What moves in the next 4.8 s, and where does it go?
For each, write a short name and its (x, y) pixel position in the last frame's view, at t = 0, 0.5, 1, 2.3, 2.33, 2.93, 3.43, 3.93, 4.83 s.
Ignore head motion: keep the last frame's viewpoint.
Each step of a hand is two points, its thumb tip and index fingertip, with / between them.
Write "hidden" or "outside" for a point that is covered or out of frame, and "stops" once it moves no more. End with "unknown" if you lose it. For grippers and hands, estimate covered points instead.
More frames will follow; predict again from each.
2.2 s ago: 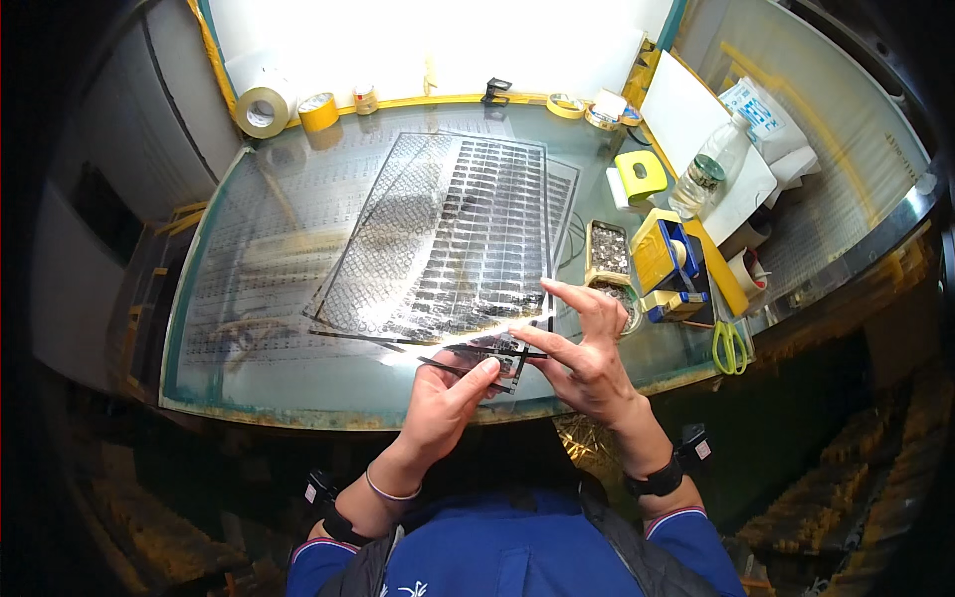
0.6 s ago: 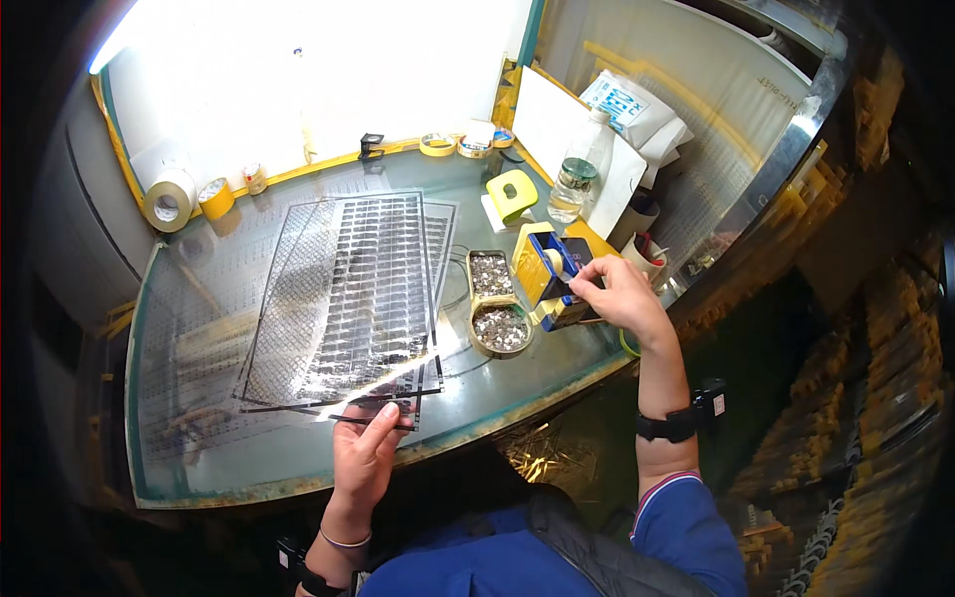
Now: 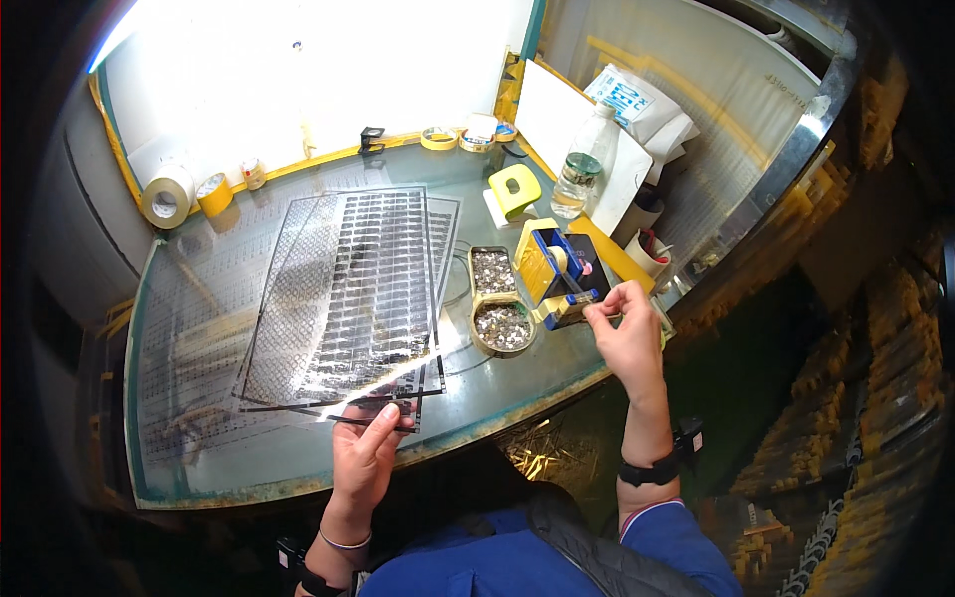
transparent film sheets with black printed patterns: (351, 300) (344, 303) hidden (340, 305) (344, 304) (346, 305) (345, 305) (328, 308) (327, 312)
right hand: (590, 310)/(606, 302) (448, 388)/(450, 381) (450, 383)/(450, 377) (574, 290)/(565, 287) (594, 279)/(591, 282) (583, 277)/(589, 275) (584, 322)/(595, 315) (444, 417)/(458, 411) (433, 418)/(437, 411)

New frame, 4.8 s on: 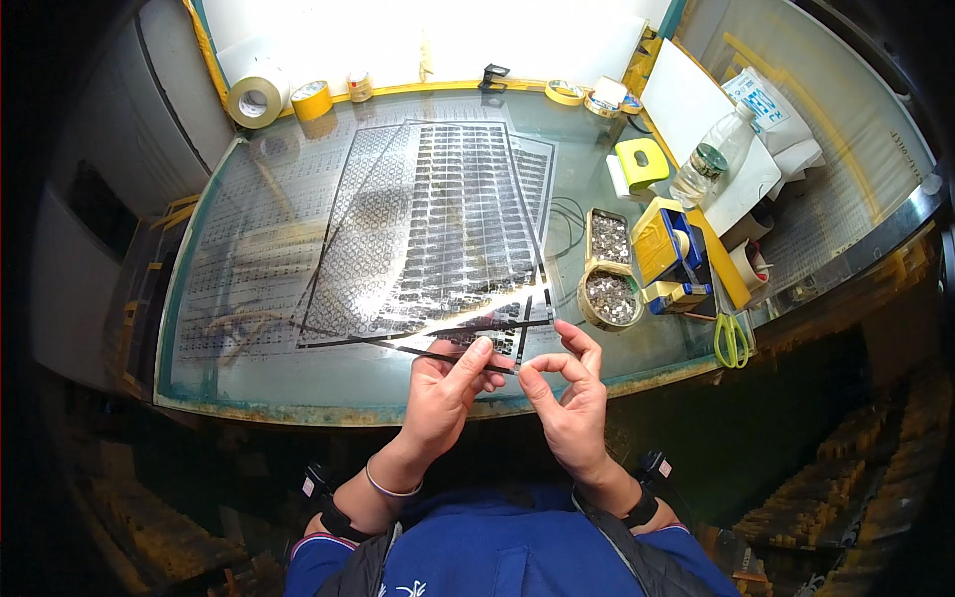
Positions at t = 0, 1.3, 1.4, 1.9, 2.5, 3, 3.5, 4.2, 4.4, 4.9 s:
transparent film sheets with black printed patterns: (433, 236) (430, 237) (433, 235) (383, 266) (362, 299) (391, 281) (389, 270) (384, 275) stops
left hand: (480, 344)/(493, 343) (481, 349)/(487, 339) (481, 350)/(489, 342) (287, 384)/(299, 400) (230, 381)/(207, 338) (489, 361)/(525, 354) (483, 359)/(494, 339) (487, 359)/(503, 337) stops
right hand: (521, 376)/(526, 369) (551, 305)/(535, 323) (543, 308)/(539, 331) (596, 302)/(552, 297) (538, 354)/(543, 309) (535, 343)/(534, 297) (600, 303)/(605, 296) (610, 298)/(608, 292) (605, 300)/(606, 296) (545, 365)/(541, 343)

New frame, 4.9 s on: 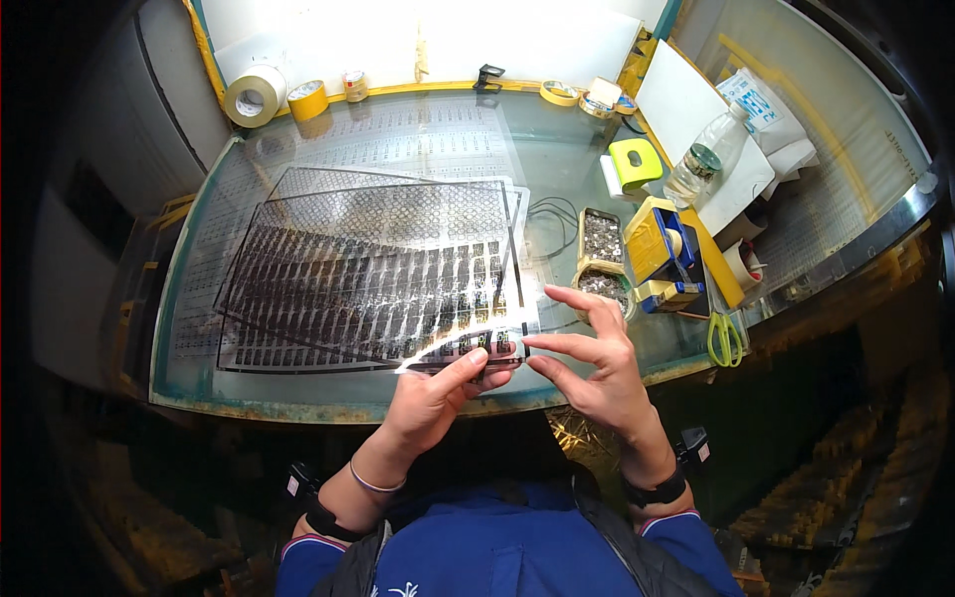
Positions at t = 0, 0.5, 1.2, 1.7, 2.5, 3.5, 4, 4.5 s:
transparent film sheets with black printed patterns: (376, 272) (376, 270) (387, 275) (391, 276) (385, 279) (382, 276) (391, 275) (396, 273)
left hand: (478, 354)/(495, 332) (479, 355)/(493, 332) (461, 350)/(492, 340) (467, 352)/(484, 345) (476, 353)/(487, 349) (478, 349)/(494, 353) (470, 353)/(481, 341) (473, 354)/(481, 337)
right hand: (538, 363)/(534, 341) (532, 379)/(525, 361) (528, 361)/(536, 351) (597, 297)/(600, 296) (604, 301)/(607, 296) (519, 385)/(508, 373) (568, 357)/(594, 296) (688, 269)/(688, 274)

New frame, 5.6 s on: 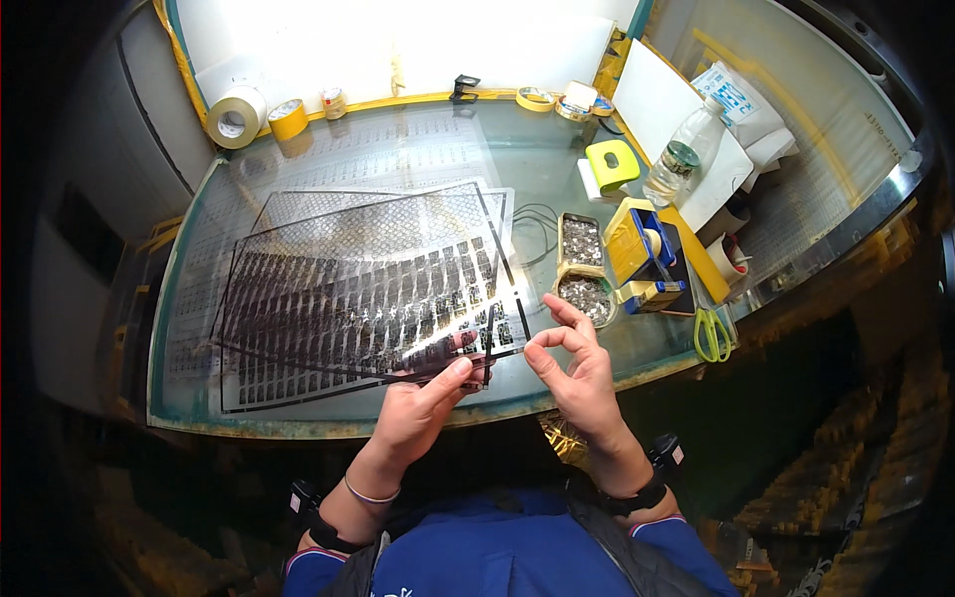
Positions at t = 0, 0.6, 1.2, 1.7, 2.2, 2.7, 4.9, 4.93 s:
transparent film sheets with black printed patterns: (370, 291) (370, 291) (374, 292) (377, 290) (377, 290) (361, 295) (404, 351) (408, 348)
left hand: (461, 366)/(468, 341) (460, 364)/(470, 340) (454, 361)/(468, 339) (451, 365)/(461, 344) (450, 364)/(465, 352) (454, 357)/(474, 362) (507, 476)/(529, 452) (508, 476)/(529, 452)
right hand: (524, 352)/(529, 347) (517, 352)/(515, 361) (691, 267)/(689, 269) (672, 265)/(678, 265) (673, 307)/(688, 300) (495, 385)/(504, 379) (555, 273)/(548, 262) (554, 272)/(547, 261)

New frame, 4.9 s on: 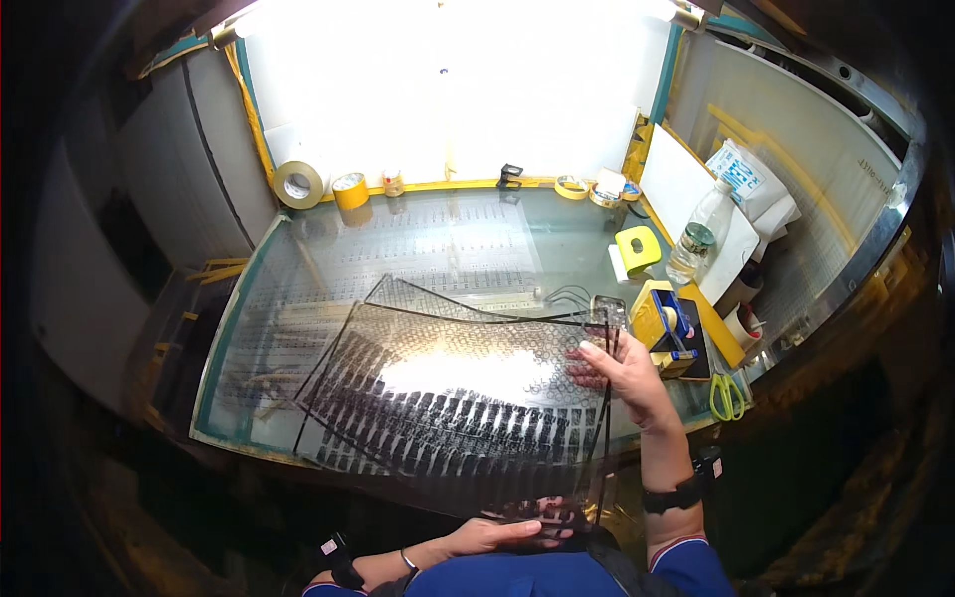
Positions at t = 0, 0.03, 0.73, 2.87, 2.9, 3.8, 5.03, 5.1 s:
transparent film sheets with black printed patterns: (455, 406) (459, 404) (474, 324) (458, 328) (459, 329) (464, 326) (473, 317) (473, 317)
left hand: (537, 518)/(557, 500) (538, 519)/(558, 501) (425, 439)/(428, 426) (504, 422)/(516, 402) (505, 423)/(516, 402) (503, 427)/(507, 400) (499, 417)/(513, 406) (500, 417)/(513, 406)
right hand: (586, 346)/(581, 336) (585, 344)/(580, 336) (559, 395)/(557, 371) (546, 408)/(550, 400) (546, 406)/(550, 398) (547, 418)/(550, 412) (604, 368)/(608, 364) (607, 367)/(611, 363)

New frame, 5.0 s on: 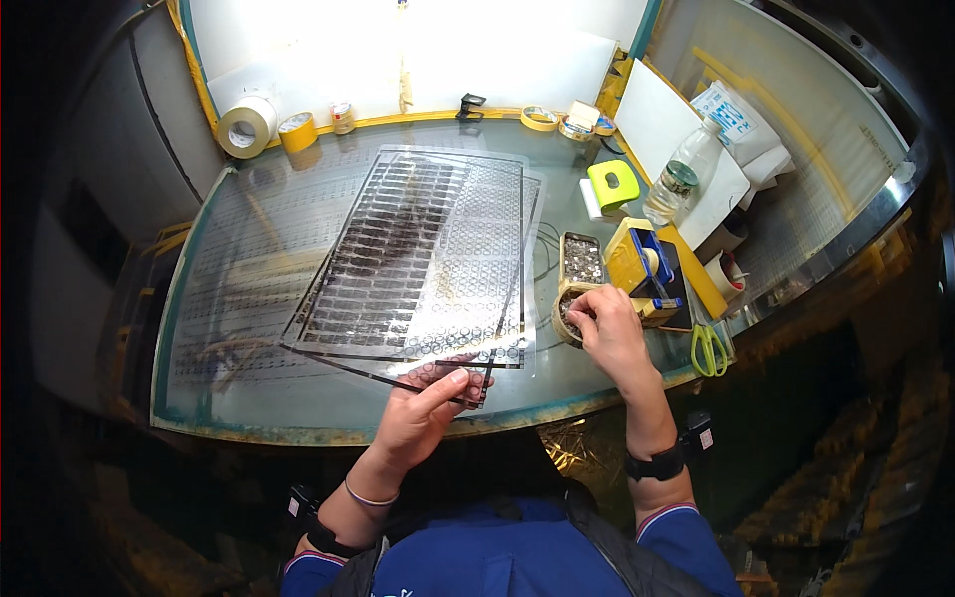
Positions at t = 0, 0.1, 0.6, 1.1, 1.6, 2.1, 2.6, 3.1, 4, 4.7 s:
right hand: (575, 314)/(580, 310) (578, 314)/(582, 310) (586, 316)/(585, 308) (518, 370)/(524, 359) (500, 420)/(493, 399) (495, 401)/(492, 398) (559, 372)/(577, 310) (660, 290)/(667, 292) (535, 347)/(539, 342) (530, 344)/(534, 341)

